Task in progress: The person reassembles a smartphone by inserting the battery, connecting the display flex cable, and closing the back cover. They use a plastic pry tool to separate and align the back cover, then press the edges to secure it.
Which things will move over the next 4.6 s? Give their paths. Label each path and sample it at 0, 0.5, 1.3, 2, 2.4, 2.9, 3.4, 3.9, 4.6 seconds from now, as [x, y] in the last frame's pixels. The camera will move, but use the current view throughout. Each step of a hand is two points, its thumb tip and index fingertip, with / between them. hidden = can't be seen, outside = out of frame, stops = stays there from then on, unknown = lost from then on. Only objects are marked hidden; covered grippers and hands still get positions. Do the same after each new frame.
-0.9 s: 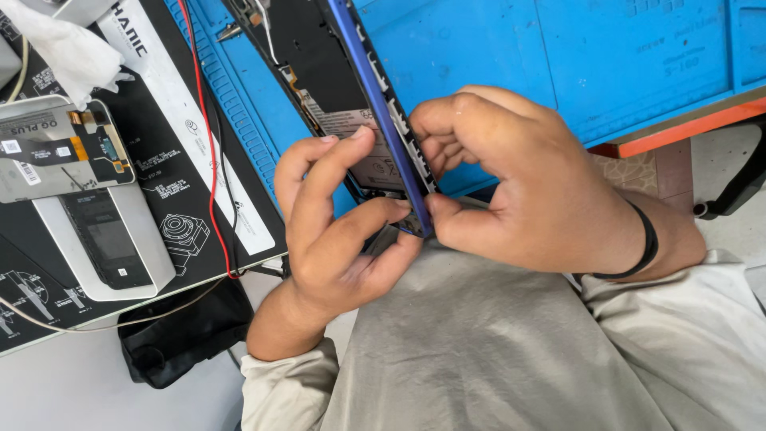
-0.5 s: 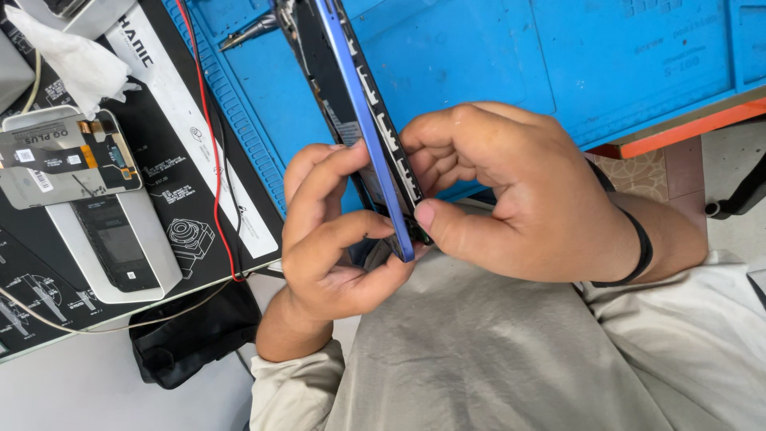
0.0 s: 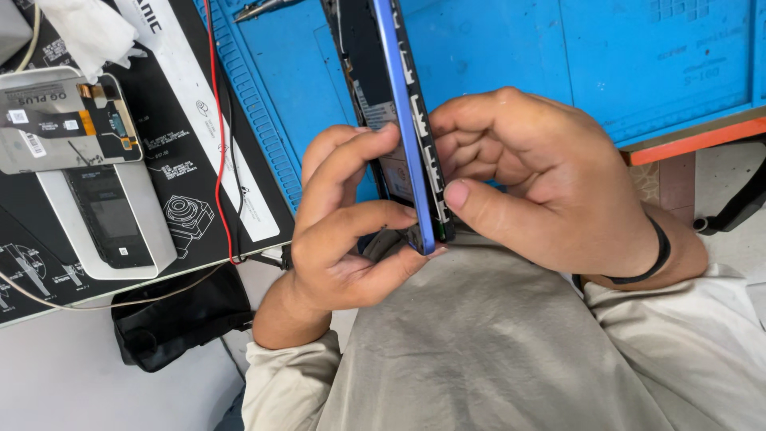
opened smartphone with blue frame: [390, 105] [385, 103] [354, 106] [388, 132] [399, 141] [400, 145] [369, 127] [341, 122] [340, 122]
left hand: [449, 244]/[415, 211] [445, 250]/[415, 213] [356, 166]/[347, 135] [386, 197]/[367, 161] [387, 203]/[372, 170] [390, 210]/[376, 172] [370, 189]/[355, 156] [339, 183]/[325, 153] [335, 188]/[324, 160]
right hand: [456, 192]/[434, 126] [447, 187]/[428, 123] [452, 195]/[453, 174] [487, 201]/[476, 201] [483, 198]/[461, 180] [514, 195]/[477, 187] [465, 205]/[492, 194] [457, 229]/[484, 221] [474, 218]/[476, 216]

